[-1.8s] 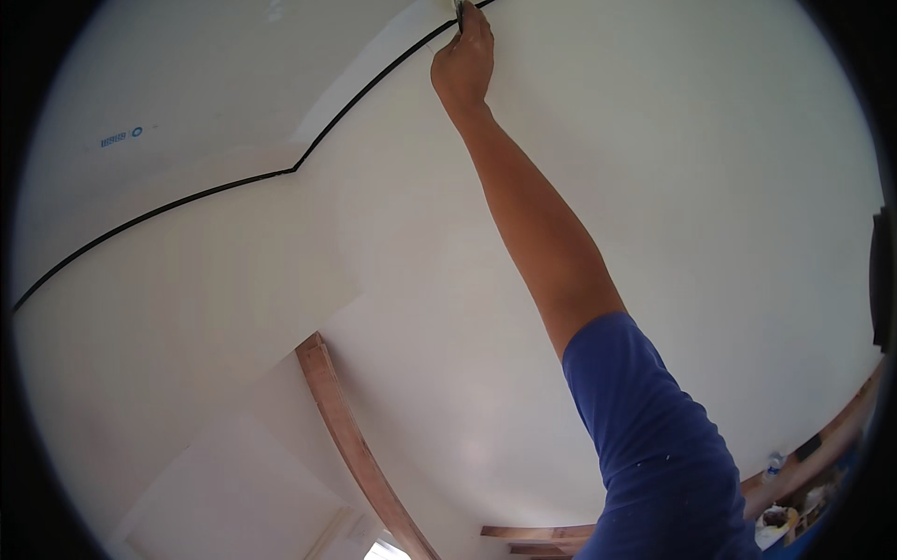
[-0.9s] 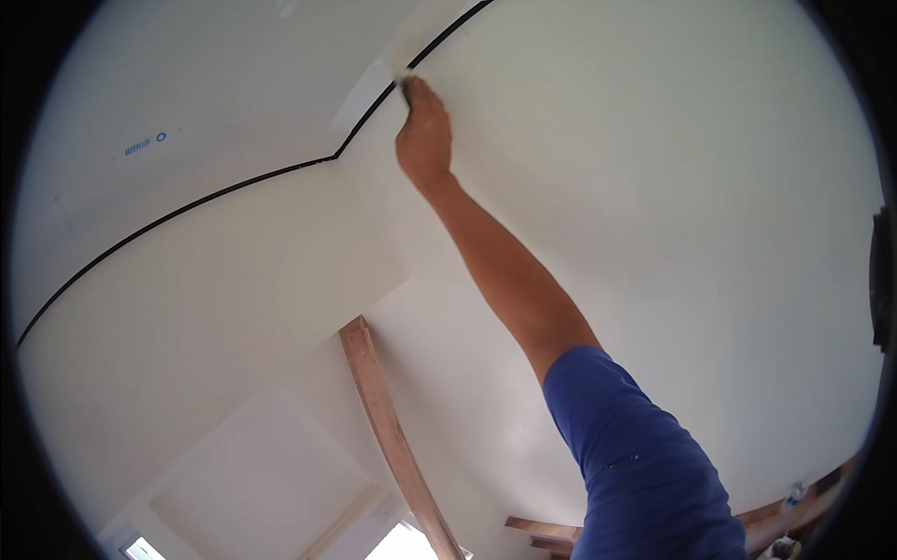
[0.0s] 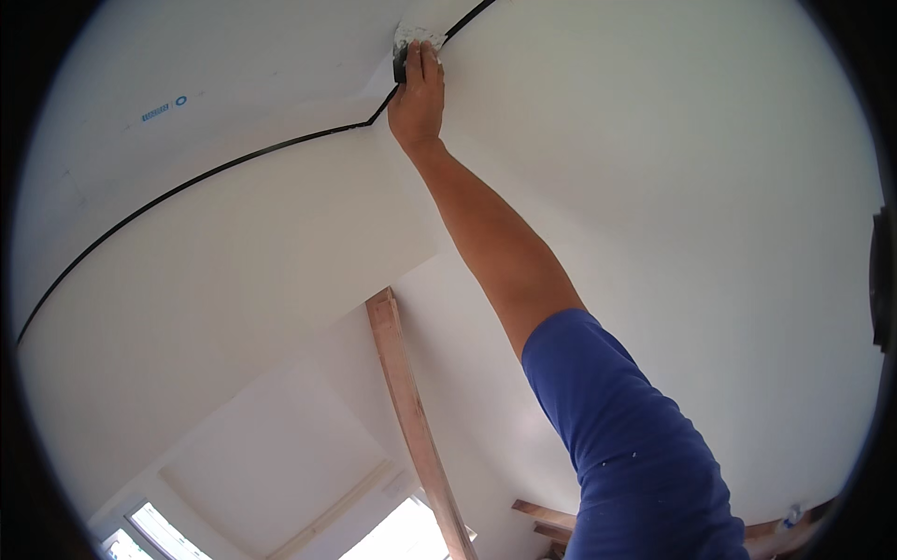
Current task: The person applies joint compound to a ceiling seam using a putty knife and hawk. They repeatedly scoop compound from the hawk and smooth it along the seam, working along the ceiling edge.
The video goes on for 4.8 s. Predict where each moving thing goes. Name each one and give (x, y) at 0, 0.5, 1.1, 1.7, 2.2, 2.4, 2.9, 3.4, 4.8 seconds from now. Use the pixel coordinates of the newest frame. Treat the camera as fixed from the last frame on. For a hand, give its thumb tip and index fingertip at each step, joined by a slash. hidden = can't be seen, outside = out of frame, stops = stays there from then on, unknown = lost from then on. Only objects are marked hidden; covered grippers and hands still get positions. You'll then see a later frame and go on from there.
flat rectangular metal scraper: (415, 49) (464, 342) (482, 509) (521, 501) (515, 486) (478, 510) (499, 475) (487, 369) (507, 7)
wide putty knife with handle: hidden (422, 556) outside (451, 547) (486, 532) (498, 527) (442, 483) (358, 460) hidden
left hand: outside outside outside outside outside/(466, 556) (461, 558)/(472, 556) (427, 522)/(438, 525) (357, 494)/(369, 500) outside
right hand: (411, 80)/(416, 44) (445, 381)/(433, 369) (502, 518)/(479, 505) (536, 511)/(519, 499) (530, 498)/(520, 483) (520, 526)/(492, 502) (528, 490)/(494, 485) (526, 367)/(485, 358) (522, 35)/(521, 2)

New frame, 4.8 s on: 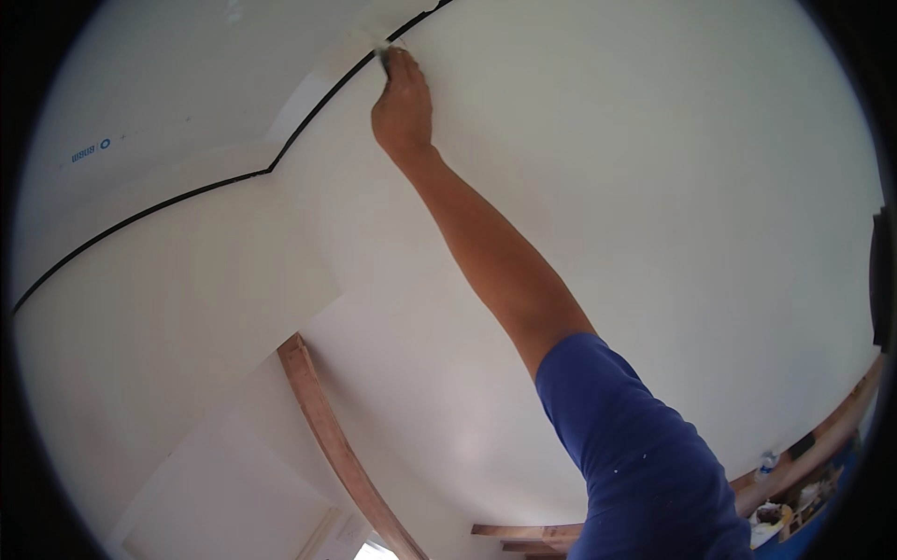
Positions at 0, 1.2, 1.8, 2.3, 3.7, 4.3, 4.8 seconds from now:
flat rectangular metal scraper: (383, 53) (316, 117) outside (455, 3) (408, 466) (620, 16) outside
wide putty knife with handle: hidden hidden hidden hidden (389, 516) (410, 482) (401, 518)
left hand: outside outside outside outside (388, 549)/outside (394, 535)/(406, 533) outside
right hand: (396, 81)/(398, 46) (330, 135)/(327, 110) (421, 14)/outside (455, 18)/outside (430, 464)/(394, 460) (632, 50)/(629, 23) outside

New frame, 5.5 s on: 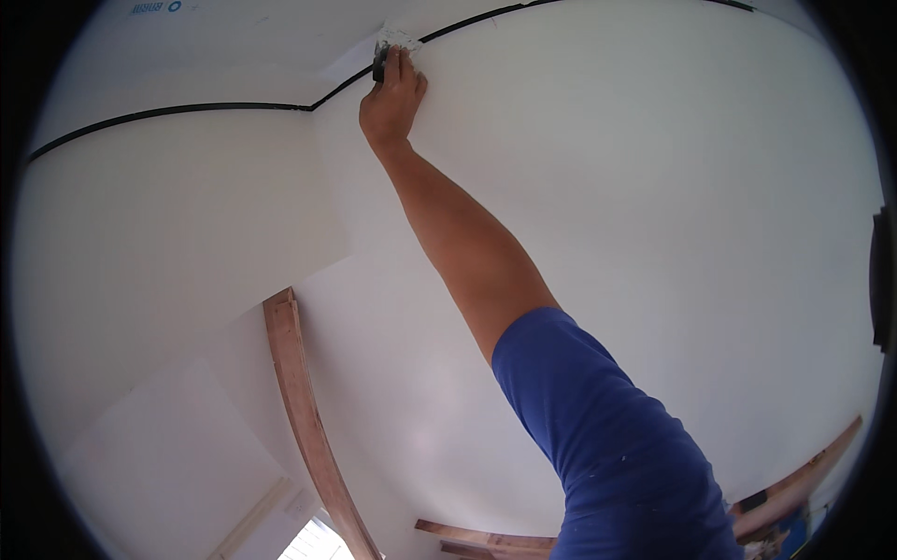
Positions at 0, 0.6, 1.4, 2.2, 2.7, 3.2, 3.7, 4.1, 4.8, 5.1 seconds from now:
flat rectangular metal scraper: (392, 50) (441, 484) (472, 527) (473, 537) outside outside (362, 364) (348, 122) (352, 83) (375, 89)
wide putty knife with handle: (388, 513) (408, 523) (443, 542) outside outside outside (120, 407) (112, 211) (121, 224) (120, 226)
left hand: outside (399, 553)/(407, 550) outside/(423, 554) outside outside outside (147, 492)/(138, 482) (114, 270)/(110, 273) (116, 276)/(113, 279) (116, 277)/(112, 281)
right hand: (386, 82)/(398, 49) (451, 481)/(430, 461) (480, 513)/(468, 518) (477, 533)/(468, 528) outside outside (394, 356)/(369, 355) (372, 129)/(358, 126) (374, 78)/(360, 77) (392, 87)/(381, 84)

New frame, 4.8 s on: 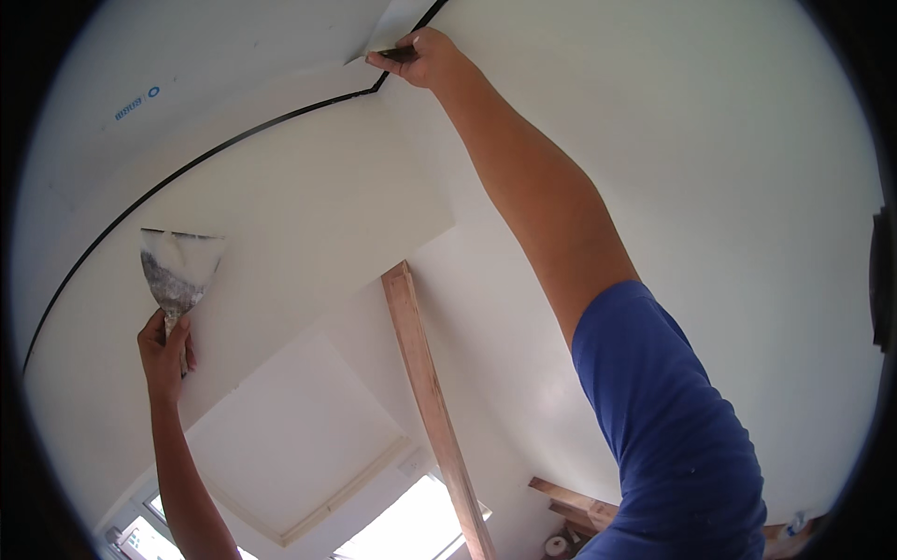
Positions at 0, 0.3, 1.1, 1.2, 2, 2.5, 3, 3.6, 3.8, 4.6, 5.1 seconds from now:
flat rectangular metal scraper: (381, 53) (409, 52) outside (444, 24) (398, 36) (456, 109) (459, 317) (437, 353) (443, 182) (403, 116) (432, 294)
wide putty knife with handle: (179, 272) (180, 272) (182, 270) (183, 269) (186, 268) (235, 284) (403, 375) (356, 369) (251, 277) (249, 262) (374, 337)
left hand: (185, 315)/(185, 316) (185, 316)/(186, 316) (191, 313)/(191, 317) (191, 313)/(192, 317) (193, 310)/(193, 311) (240, 331)/(240, 341) (386, 432)/(389, 417) (327, 416)/(322, 416) (259, 324)/(255, 331) (254, 309)/(256, 311) (352, 396)/(354, 387)
right hand: (403, 40)/(390, 44) (426, 43)/(414, 43) outside (463, 19)/(448, 21) (411, 21)/(398, 24) (471, 127)/(456, 102) (497, 323)/(457, 318) (467, 345)/(437, 345) (458, 201)/(437, 191) (414, 139)/(405, 123) (472, 291)/(427, 288)

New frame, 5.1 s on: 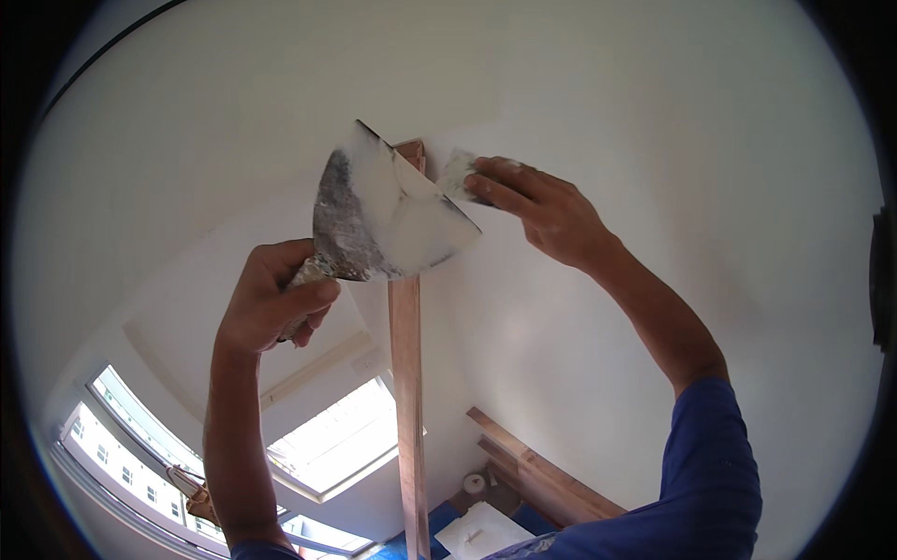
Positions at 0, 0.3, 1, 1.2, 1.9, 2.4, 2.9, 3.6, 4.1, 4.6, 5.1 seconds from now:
flat rectangular metal scraper: (469, 178) (478, 228) (459, 267) (451, 279) (559, 71) outside outside outside outside outside outside
wide putty knife with handle: (381, 211) (365, 245) (361, 294) (346, 310) (274, 81) (232, 95) (227, 98) (230, 99) (231, 98) stops
left hand: (335, 284)/(337, 272) (321, 309)/(315, 301) (304, 350)/(313, 327) (303, 365)/(309, 340) (251, 167)/(244, 167) (223, 156)/(220, 155) (219, 154)/(216, 155) (224, 153)/(221, 158) (224, 154)/(221, 158) (229, 150)/(224, 156) (232, 149)/(227, 156)
right hand: (515, 190)/(471, 167) (526, 223)/(482, 207) (496, 278)/(443, 286) (491, 301)/(441, 308) (568, 78)/(547, 71) outside outside outside outside outside outside

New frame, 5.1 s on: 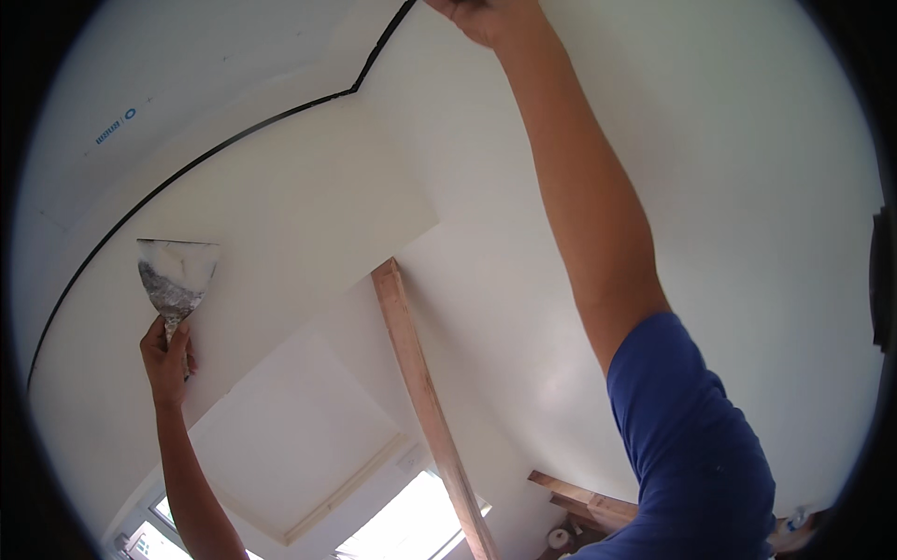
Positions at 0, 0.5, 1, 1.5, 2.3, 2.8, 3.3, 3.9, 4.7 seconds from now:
flat rectangular metal scraper: (362, 63) (360, 79) (364, 79) (368, 79) (375, 79) (379, 80) (366, 72) outside (462, 390)
wide putty knife with handle: (177, 279) (179, 277) (180, 275) (181, 274) (184, 274) (187, 273) (187, 272) (193, 270) (454, 426)
left hand: (185, 320)/(186, 324) (186, 320)/(187, 322) (187, 318)/(187, 317) (190, 316)/(191, 317) (193, 314)/(193, 316) (194, 313)/(196, 316) (197, 312)/(198, 316) (200, 311)/(201, 313) (443, 478)/(444, 475)
right hand: outside (378, 67)/(366, 69) outside (384, 69)/(373, 69) outside (397, 72)/(387, 72) (382, 65)/(368, 66) outside (506, 398)/(456, 398)

